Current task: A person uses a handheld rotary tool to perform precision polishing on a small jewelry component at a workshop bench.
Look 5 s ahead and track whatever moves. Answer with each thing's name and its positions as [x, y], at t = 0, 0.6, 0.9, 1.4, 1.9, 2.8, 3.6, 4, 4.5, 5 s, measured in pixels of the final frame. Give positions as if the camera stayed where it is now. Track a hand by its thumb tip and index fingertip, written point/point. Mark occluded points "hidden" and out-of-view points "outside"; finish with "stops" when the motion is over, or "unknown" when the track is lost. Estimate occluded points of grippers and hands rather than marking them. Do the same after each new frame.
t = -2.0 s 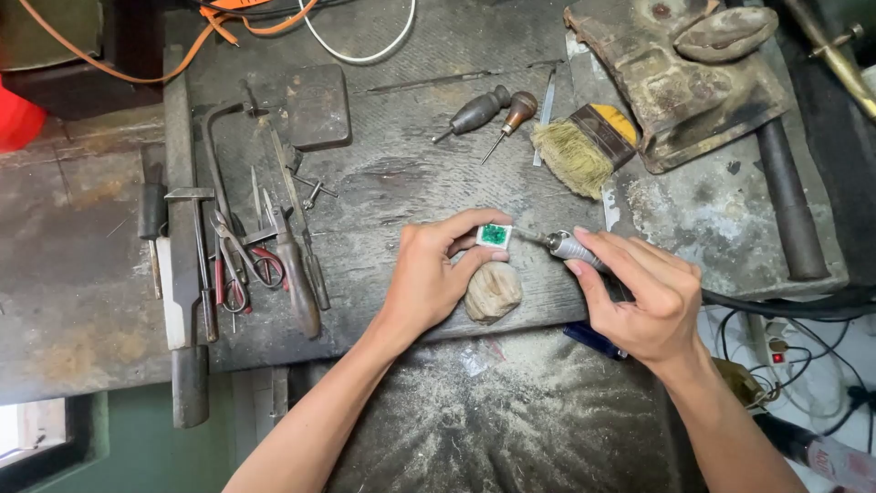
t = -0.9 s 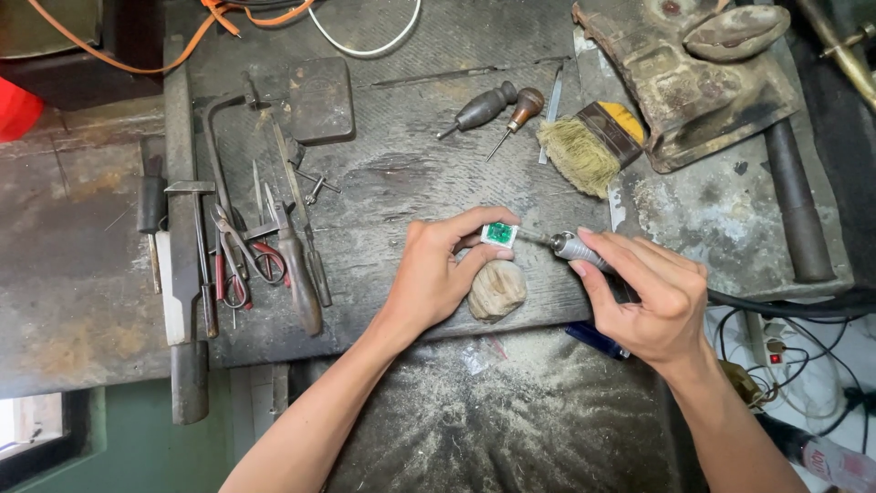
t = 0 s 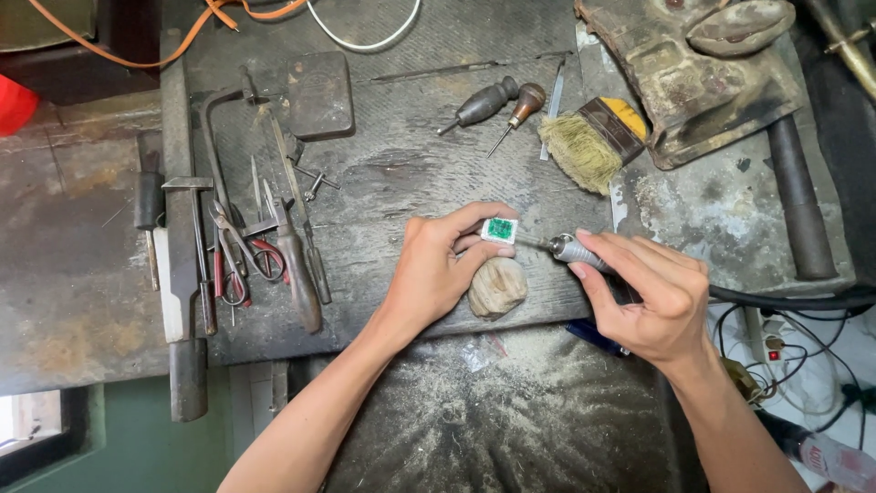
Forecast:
left hand: [511, 250]/[518, 216] [510, 250]/[516, 217] [510, 249]/[516, 216] [517, 248]/[490, 215] [513, 248]/[512, 205] [516, 252]/[516, 209] stops

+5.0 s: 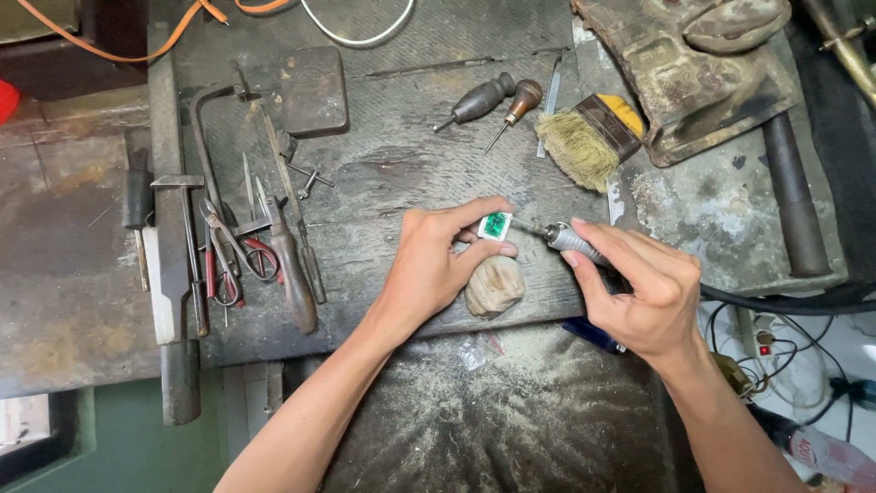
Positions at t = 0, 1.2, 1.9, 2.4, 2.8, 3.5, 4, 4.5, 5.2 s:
left hand: [513, 250]/[514, 208] [513, 249]/[513, 207] [505, 250]/[503, 195] [497, 247]/[503, 209] stops
right hand: [567, 246]/[572, 233] [568, 246]/[572, 233] [574, 246]/[577, 233] [574, 262]/[576, 247] stops

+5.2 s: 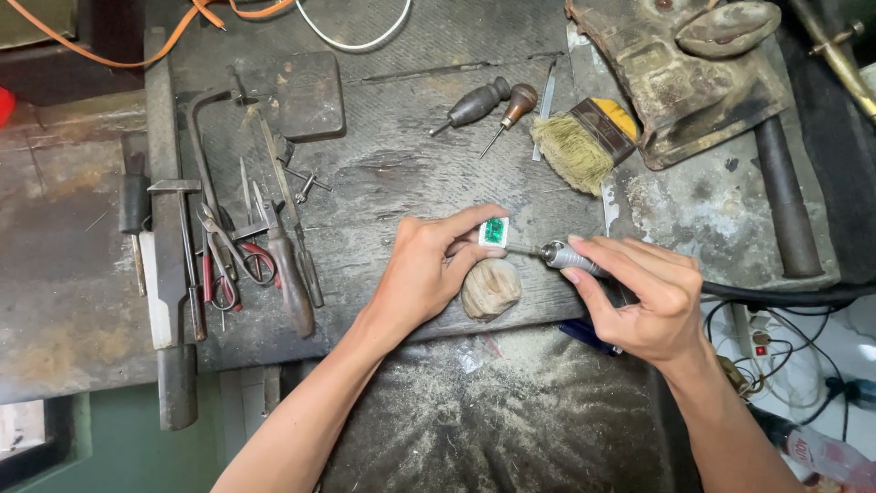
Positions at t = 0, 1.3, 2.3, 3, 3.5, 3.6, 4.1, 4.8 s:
left hand: [492, 252]/[502, 216] [506, 251]/[494, 196] [499, 250]/[505, 215] stops

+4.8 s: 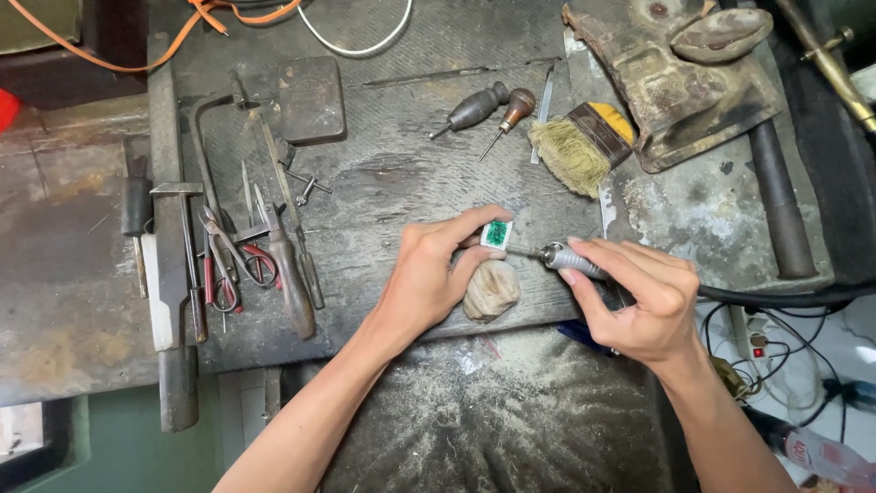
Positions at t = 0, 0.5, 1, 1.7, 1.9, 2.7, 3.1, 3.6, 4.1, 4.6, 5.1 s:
left hand: [496, 249]/[507, 214] [500, 247]/[510, 212] [499, 248]/[511, 214] [497, 248]/[510, 215] [496, 248]/[509, 215] [496, 249]/[509, 216] [496, 249]/[508, 215] [496, 249]/[506, 215] [497, 248]/[501, 209] [496, 250]/[489, 209] [499, 247]/[488, 206]

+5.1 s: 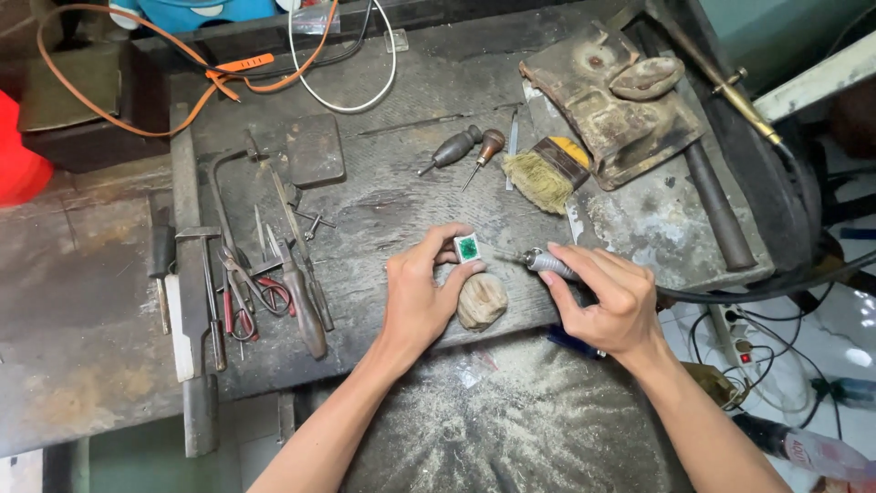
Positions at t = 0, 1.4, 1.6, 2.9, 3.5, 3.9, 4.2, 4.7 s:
silver ring with green stone: [467, 249] [467, 251] [468, 252] [469, 250] [474, 255] [477, 259] [482, 260] [485, 260]
left hand: [483, 264]/[472, 228] [484, 267]/[472, 233] [480, 266]/[471, 235] [460, 259]/[474, 229] [455, 258]/[476, 237] [480, 274]/[481, 237] [480, 268]/[485, 238] [478, 262]/[498, 242]

